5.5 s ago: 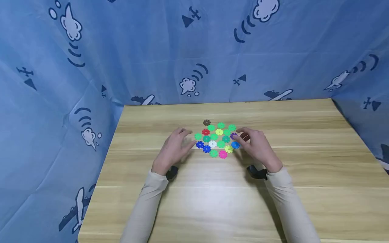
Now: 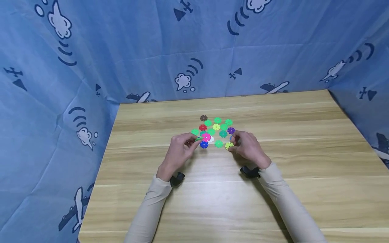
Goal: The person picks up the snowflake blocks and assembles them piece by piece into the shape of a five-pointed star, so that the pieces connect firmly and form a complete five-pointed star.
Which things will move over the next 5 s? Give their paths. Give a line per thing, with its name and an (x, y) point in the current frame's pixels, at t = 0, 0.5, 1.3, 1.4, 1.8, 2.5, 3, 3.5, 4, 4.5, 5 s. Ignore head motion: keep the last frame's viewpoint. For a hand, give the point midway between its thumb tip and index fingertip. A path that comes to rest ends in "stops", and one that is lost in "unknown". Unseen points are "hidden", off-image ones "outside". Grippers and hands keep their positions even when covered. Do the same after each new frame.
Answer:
light green snowflake block: (199, 139) (202, 140) (206, 143) (206, 143) (206, 145) (196, 138) (179, 141) (173, 142) stops
pink snowflake block: (207, 137) (209, 139) (211, 144) (211, 144) (208, 143) (202, 140) (184, 141) (178, 140) stops
yellow snowflake block: (229, 145) (222, 136) (212, 141) (212, 141) (213, 145) (201, 135) (182, 137) (176, 136) stops
left hand: (207, 141) (208, 143) (212, 146) (212, 146) (214, 148) (202, 140) (184, 139) (178, 137) (203, 138) (205, 141) (206, 143)
right hand: (237, 147) (230, 138) (221, 144) (221, 145) (222, 147) (224, 139) (228, 142) (226, 144) (227, 146) stops

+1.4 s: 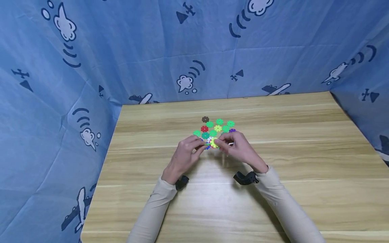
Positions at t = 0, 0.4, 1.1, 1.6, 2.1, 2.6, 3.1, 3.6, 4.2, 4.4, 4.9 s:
light green snowflake block: (207, 144) (208, 146) (197, 139) (181, 142) (174, 143) stops
pink snowflake block: (213, 145) (209, 143) (204, 141) (186, 142) (180, 141) stops
yellow snowflake block: (214, 142) (214, 146) (202, 136) (184, 138) (178, 137) stops
left hand: (214, 147) (215, 149) (203, 141) (186, 140) (179, 138) (205, 140) (207, 142) (208, 145) (212, 148) stops
right hand: (223, 146) (223, 148) (225, 140) (229, 143) (228, 145) (229, 148) (230, 149) (231, 148) (226, 145) (225, 145) (223, 147)

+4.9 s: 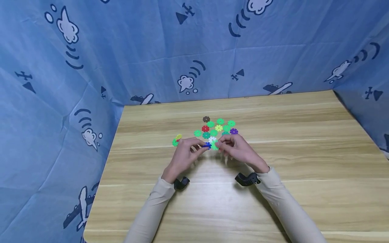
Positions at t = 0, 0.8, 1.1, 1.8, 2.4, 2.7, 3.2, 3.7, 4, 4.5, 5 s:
dark blue snowflake block: (205, 145) (205, 147) (205, 147) (205, 141) (198, 139) (197, 139) (197, 138) (203, 141) (203, 143) (204, 145) (203, 148)
light green snowflake block: (215, 145) (213, 146) (212, 146) (212, 140) (205, 137) (204, 136) (204, 137) hidden hidden hidden hidden
dark blue snowflake block: (208, 145) (208, 145) (208, 145) (208, 145) (207, 146) (211, 146) (213, 138) (211, 139) (210, 141) (211, 143) (209, 147)
left hand: (215, 148) (213, 148) (214, 147) (212, 144) (206, 141) (205, 141) (205, 140) (210, 143) (211, 144) (211, 146) (209, 149)
right hand: (223, 146) (221, 147) (222, 147) (222, 139) (214, 148) (218, 148) (222, 139) (219, 140) (219, 141) (219, 145) (217, 149)

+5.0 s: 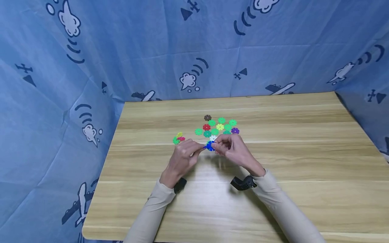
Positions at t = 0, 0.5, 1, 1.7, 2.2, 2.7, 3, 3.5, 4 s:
dark blue snowflake block: (205, 147) (202, 147) (182, 150) (176, 149) stops
light green snowflake block: hidden hidden (188, 150) (181, 147) stops
dark blue snowflake block: (211, 146) (209, 145) (185, 146) (178, 143) stops
left hand: (211, 148) (210, 149) (189, 148) (181, 143) (203, 139) (221, 138) (221, 138) (222, 139) (223, 142)
right hand: (219, 148) (217, 145) (226, 139) (238, 132) (245, 137) (246, 140) (247, 142) stops

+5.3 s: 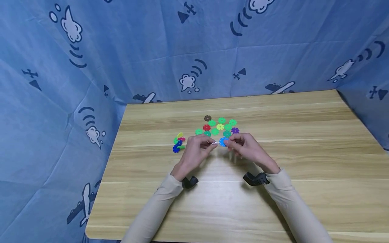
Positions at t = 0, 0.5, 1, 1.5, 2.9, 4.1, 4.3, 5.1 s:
white snowflake block: (215, 142) (214, 144) (214, 144) (214, 146) (203, 139) (209, 142) (209, 143) (210, 148)
light blue snowflake block: (223, 142) (222, 142) (221, 142) (220, 144) (210, 138) (214, 143) (213, 143) (214, 147)
purple snowflake block: (235, 130) (235, 130) (235, 130) (235, 130) (235, 132) (218, 140) (218, 141) (217, 146)
left hand: (224, 145) (222, 146) (221, 147) (220, 148) (210, 140) (216, 144) (216, 145) (217, 148)
right hand: (232, 145) (231, 145) (229, 144) (228, 147) (242, 132) (227, 143) (226, 145) (225, 149)

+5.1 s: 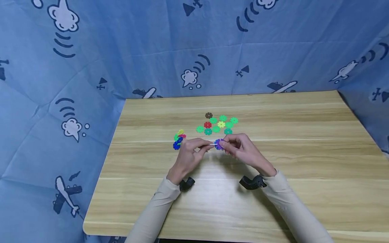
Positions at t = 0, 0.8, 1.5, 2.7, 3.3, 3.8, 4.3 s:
white snowflake block: (213, 145) (213, 147) (181, 120) (173, 128) stops
light blue snowflake block: (217, 144) (200, 131) (188, 120) (180, 128) hidden hidden hidden
purple snowflake block: (219, 144) (218, 147) (185, 115) (177, 124) stops
left hand: (220, 146) (220, 149) (189, 121) (178, 125) (207, 128) (208, 129) (209, 131)
right hand: (228, 147) (228, 151) (229, 137) (239, 128) (236, 131) stops

